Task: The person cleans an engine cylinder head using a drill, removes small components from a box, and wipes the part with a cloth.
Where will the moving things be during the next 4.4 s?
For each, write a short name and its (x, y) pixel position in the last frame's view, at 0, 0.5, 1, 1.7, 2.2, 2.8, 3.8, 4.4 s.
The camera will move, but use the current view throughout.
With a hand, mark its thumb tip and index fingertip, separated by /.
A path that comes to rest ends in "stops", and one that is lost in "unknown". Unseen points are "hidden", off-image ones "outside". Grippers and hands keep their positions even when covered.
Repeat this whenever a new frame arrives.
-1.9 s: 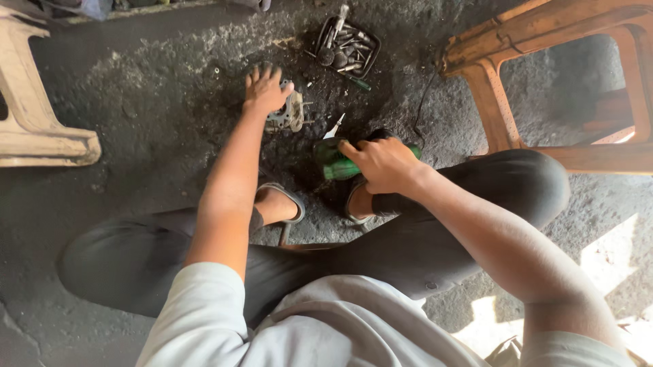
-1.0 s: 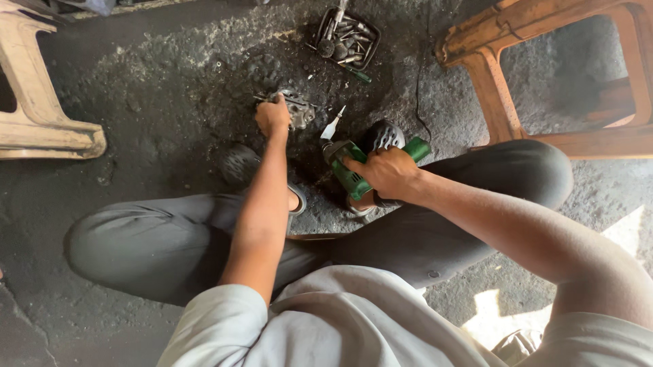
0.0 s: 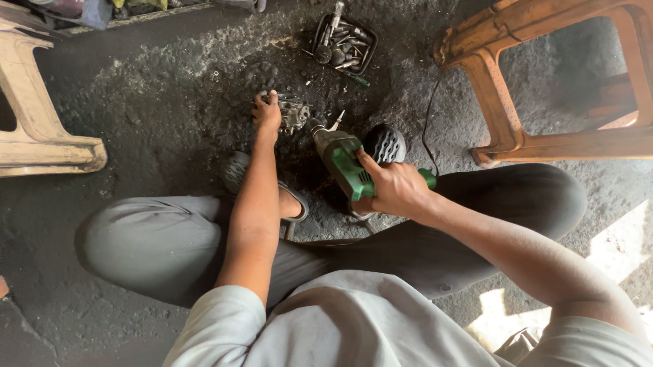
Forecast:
metal engine cylinder head: (290, 114) (294, 112) (293, 112) (280, 125) (272, 138) stops
green electric drill: (350, 166) (322, 152) (351, 159) (393, 149) (335, 173) (314, 169) (342, 161) (391, 160)
thin metal drill bit: (307, 117) (307, 116) hidden hidden hidden (274, 82) (286, 86) hidden
left hand: (274, 92)/(263, 93) (278, 89)/(264, 91) (278, 91)/(263, 90) (268, 129)/(258, 138) (307, 96)/(310, 104) (312, 97)/(310, 104) (314, 85)/(319, 96) (341, 65)/(337, 73)
right hand: (360, 203)/(364, 148) (356, 205)/(362, 146) (382, 195)/(363, 149) (408, 182)/(397, 134) (359, 212)/(350, 162) (379, 182)/(356, 148) (388, 177)/(363, 139) (404, 215)/(385, 166)

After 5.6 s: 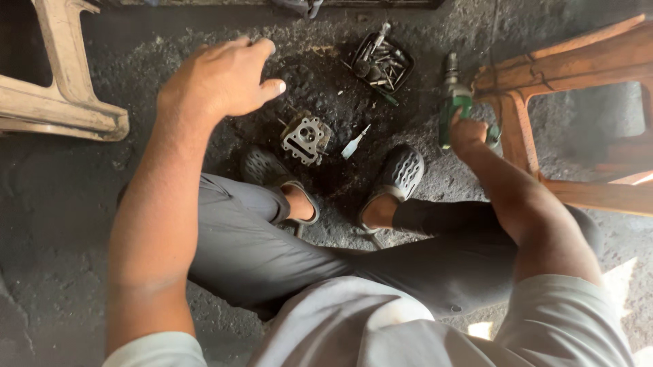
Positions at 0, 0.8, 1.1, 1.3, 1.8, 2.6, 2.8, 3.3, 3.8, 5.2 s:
small black tray of tool bits: (383, 62) (386, 62) (384, 60) (385, 60) outside outside stops
green and yellow screwdriver: (386, 95) (386, 95) (386, 95) (386, 95) (386, 95) (386, 95) (386, 95) (370, 89) (375, 79) (393, 61)
small white nozzle bottle: (353, 145) (353, 145) (353, 145) (353, 145) (353, 145) (353, 145) (353, 145) (353, 145) (353, 145) (372, 70)
left hand: (278, 86)/(261, 54) (309, 84)/(297, 48) (308, 89)/(299, 53) (307, 86)/(297, 48) (307, 85)/(297, 50) (308, 86)/(295, 59) (306, 81)/(292, 60) (311, 87)/(297, 60) (310, 88)/(297, 62) (326, 51)/(312, 14)
right hand: (459, 138)/(460, 110) (405, 90)/(417, 88) (399, 74)/(403, 76) (399, 78)/(402, 74) (395, 47)/(397, 35) (352, 11)/(358, 14) (375, 90)/(377, 81) (382, 103)/(386, 93) (386, 98)/(390, 90) (380, 96)/(388, 86)

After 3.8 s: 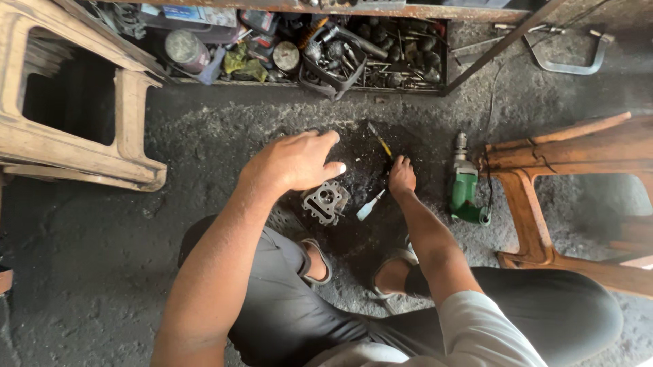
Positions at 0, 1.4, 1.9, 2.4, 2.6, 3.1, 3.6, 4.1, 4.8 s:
green and yellow screwdriver: (386, 148) (400, 139) stops
small white nozzle bottle: (367, 208) (385, 143) (387, 151) stops
yellow and red cardboard box: hidden hidden hidden hidden (372, 146) (363, 176) (360, 176) (358, 173) (357, 169)
left hand: (340, 168)/(328, 144) (355, 138)/(344, 107) (374, 131)/(362, 104) (364, 82)/(362, 55) (352, 114)/(354, 106) (341, 172)/(329, 167) (335, 170)/(325, 166) (335, 166)/(320, 165) (339, 169)/(324, 161)

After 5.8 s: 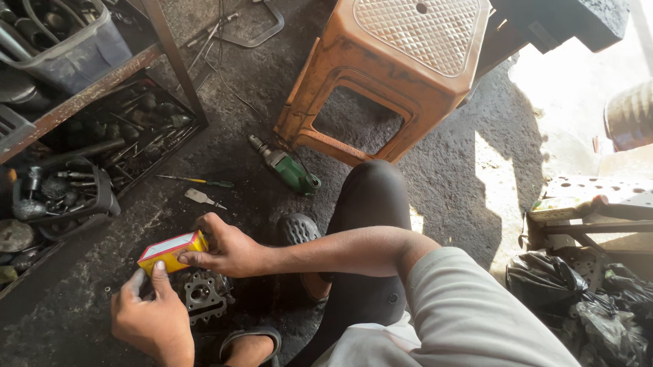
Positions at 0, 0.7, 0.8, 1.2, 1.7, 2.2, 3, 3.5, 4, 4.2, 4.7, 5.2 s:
yellow and red cardboard box: (172, 253) (175, 255) (175, 254) (178, 254) (177, 256) (187, 249) (189, 246) (185, 231) (176, 250) (182, 258) (186, 261) (184, 253)
left hand: (158, 268)/(144, 278) (162, 268)/(151, 279) (162, 268)/(150, 279) (164, 269)/(150, 280) (164, 267)/(150, 278) (167, 264)/(159, 268) (197, 258)/(182, 264) (260, 279)/(250, 279) (176, 261)/(168, 263) (179, 265)/(171, 270) (185, 267)/(172, 271) (167, 266)/(152, 260)
right hand: (187, 258)/(194, 229) (189, 264)/(197, 234) (188, 264)/(197, 233) (190, 263)/(200, 231) (192, 261)/(198, 230) (200, 249)/(205, 228) (200, 231)/(204, 226) (199, 223)/(202, 219) (195, 262)/(196, 245) (199, 262)/(208, 250) (197, 261)/(185, 249) (195, 256)/(181, 232)

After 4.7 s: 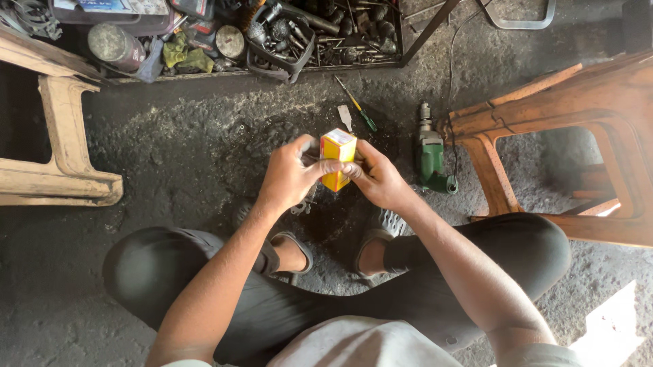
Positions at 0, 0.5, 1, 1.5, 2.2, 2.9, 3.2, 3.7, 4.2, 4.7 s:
yellow and red cardboard box: (338, 159) (344, 152) (337, 162) (337, 168) (366, 151) (361, 153) (344, 159) (295, 134) (314, 144) (336, 153)
clear plastic wrapper: hidden hidden hidden hidden (347, 164) (346, 180) (335, 187) (356, 150) hidden hidden
left hand: (339, 163)/(324, 157) (331, 151)/(326, 137) (328, 151)/(322, 140) (336, 165)/(333, 139) (330, 172)/(335, 162) (334, 164)/(325, 159) (340, 169)/(320, 149) (296, 124)/(290, 120) (305, 131)/(298, 120) (323, 153)/(322, 141)
right hand: (344, 166)/(341, 150) (346, 161)/(349, 135) (343, 171)/(343, 142) (345, 167)/(338, 147) (380, 135)/(353, 135) (371, 151)/(355, 133) (351, 163)/(345, 141) (387, 138)/(387, 136) (341, 162)/(342, 132) (344, 164)/(347, 150)

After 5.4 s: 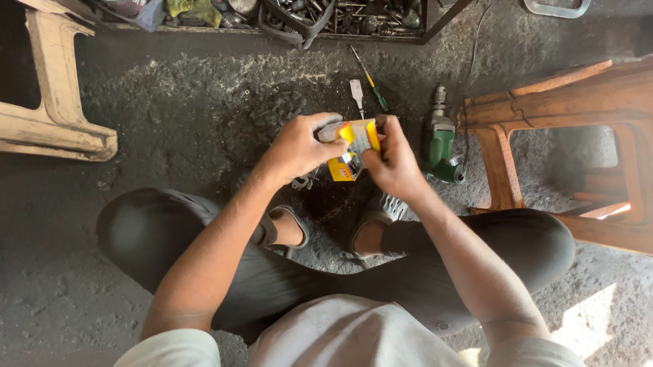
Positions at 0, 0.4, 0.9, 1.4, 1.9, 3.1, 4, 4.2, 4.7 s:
yellow and red cardboard box: (350, 147) (343, 135) (356, 145) (210, 44) (172, 238) hidden hidden hidden hidden
red-striped plastic parts packet: hidden hidden hidden (425, 106) (381, 115) (330, 127) (320, 120) (324, 125) (325, 108)
blue and white parts packet: hidden hidden hidden (439, 111) (394, 107) (380, 112) (346, 140) (347, 141) (359, 128)
left hand: (344, 147)/(336, 116) (340, 146)/(330, 115) (355, 170)/(350, 126) (196, 83)/(164, 48) (105, 231)/(120, 232) (323, 110)/(324, 91) (319, 98)/(325, 108) (322, 101)/(327, 116) (330, 117)/(329, 106)
right hand: (364, 153)/(367, 125) (351, 156)/(351, 137) (351, 166)/(353, 147) (410, 124)/(409, 111) (376, 122)/(377, 108) (359, 121)/(366, 113) (329, 153)/(328, 153) (329, 156)/(327, 155) (338, 144)/(339, 141)

